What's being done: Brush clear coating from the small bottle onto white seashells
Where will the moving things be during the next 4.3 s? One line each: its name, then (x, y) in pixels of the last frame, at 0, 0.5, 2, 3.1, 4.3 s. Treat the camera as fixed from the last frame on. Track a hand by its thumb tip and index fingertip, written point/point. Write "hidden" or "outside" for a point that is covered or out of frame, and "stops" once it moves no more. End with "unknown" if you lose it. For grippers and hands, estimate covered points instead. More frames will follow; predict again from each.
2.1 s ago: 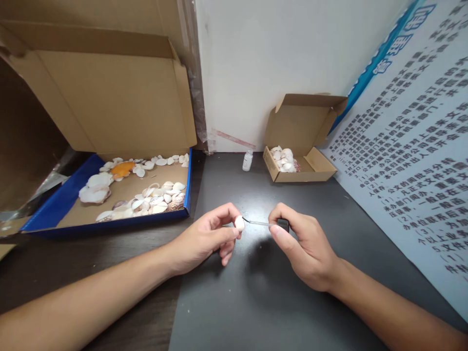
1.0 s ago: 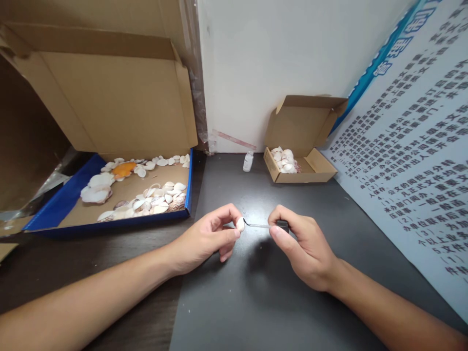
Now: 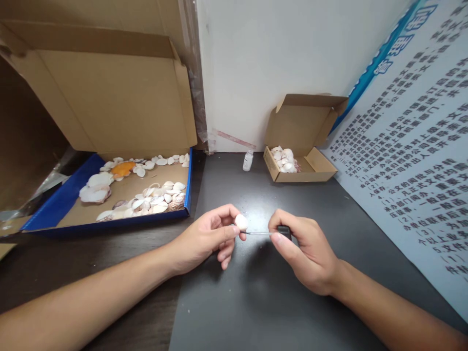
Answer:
black bottle cap with brush: (274, 232) (279, 224) (273, 230) (272, 227) (275, 224)
left hand: (247, 229)/(240, 228) (250, 229)/(241, 230) (246, 223)/(235, 229) stops
right hand: (270, 233)/(280, 245) (276, 225)/(285, 240) (269, 230)/(280, 243) (268, 231)/(277, 242) (270, 227)/(278, 239)

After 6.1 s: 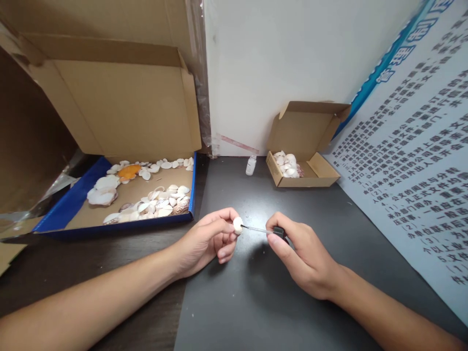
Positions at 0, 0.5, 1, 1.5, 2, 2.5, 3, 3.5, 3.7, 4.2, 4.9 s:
left hand: (239, 229)/(237, 230) (236, 230)/(234, 230) (240, 233)/(233, 234) (246, 234)/(235, 234) (249, 237)/(236, 236) (248, 236)/(237, 237) (246, 238)/(237, 236) (246, 236)/(238, 235) (244, 237)/(238, 235) (240, 234)/(238, 234) (240, 235)/(237, 233)

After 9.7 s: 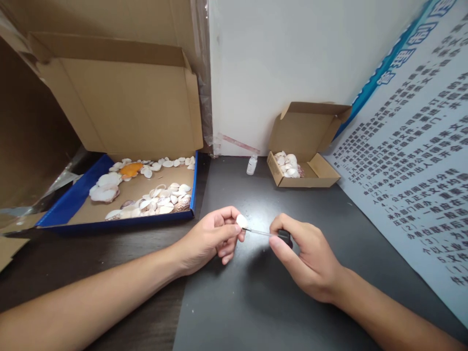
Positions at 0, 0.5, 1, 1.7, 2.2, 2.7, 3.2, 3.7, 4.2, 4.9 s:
left hand: (249, 225)/(241, 227) (250, 227)/(239, 228) (248, 227)/(238, 227) (247, 228)/(236, 228) (246, 230)/(239, 227) (245, 232)/(239, 228) (244, 235)/(237, 228) (246, 232)/(237, 228) (244, 235)/(238, 227) (243, 234)/(237, 228)
right hand: (269, 237)/(277, 248) (266, 234)/(275, 246) (265, 239)/(275, 249) (272, 237)/(278, 247) (268, 236)/(276, 246) (269, 227)/(278, 240) (270, 234)/(277, 245) (266, 231)/(273, 239) (265, 239)/(273, 245) (264, 234)/(273, 244)

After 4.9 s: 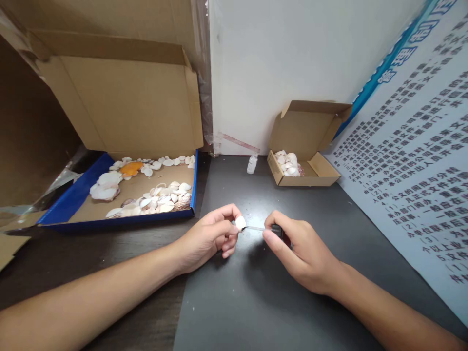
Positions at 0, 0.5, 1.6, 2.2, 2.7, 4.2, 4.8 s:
black bottle cap with brush: (268, 230) (275, 230) (276, 220) (269, 229) (270, 225) (271, 227) (270, 221)
right hand: (264, 232)/(273, 242) (268, 231)/(276, 241) (270, 222)/(279, 234) (264, 231)/(273, 242) (264, 225)/(272, 238) (264, 225)/(272, 238) (265, 221)/(267, 229)

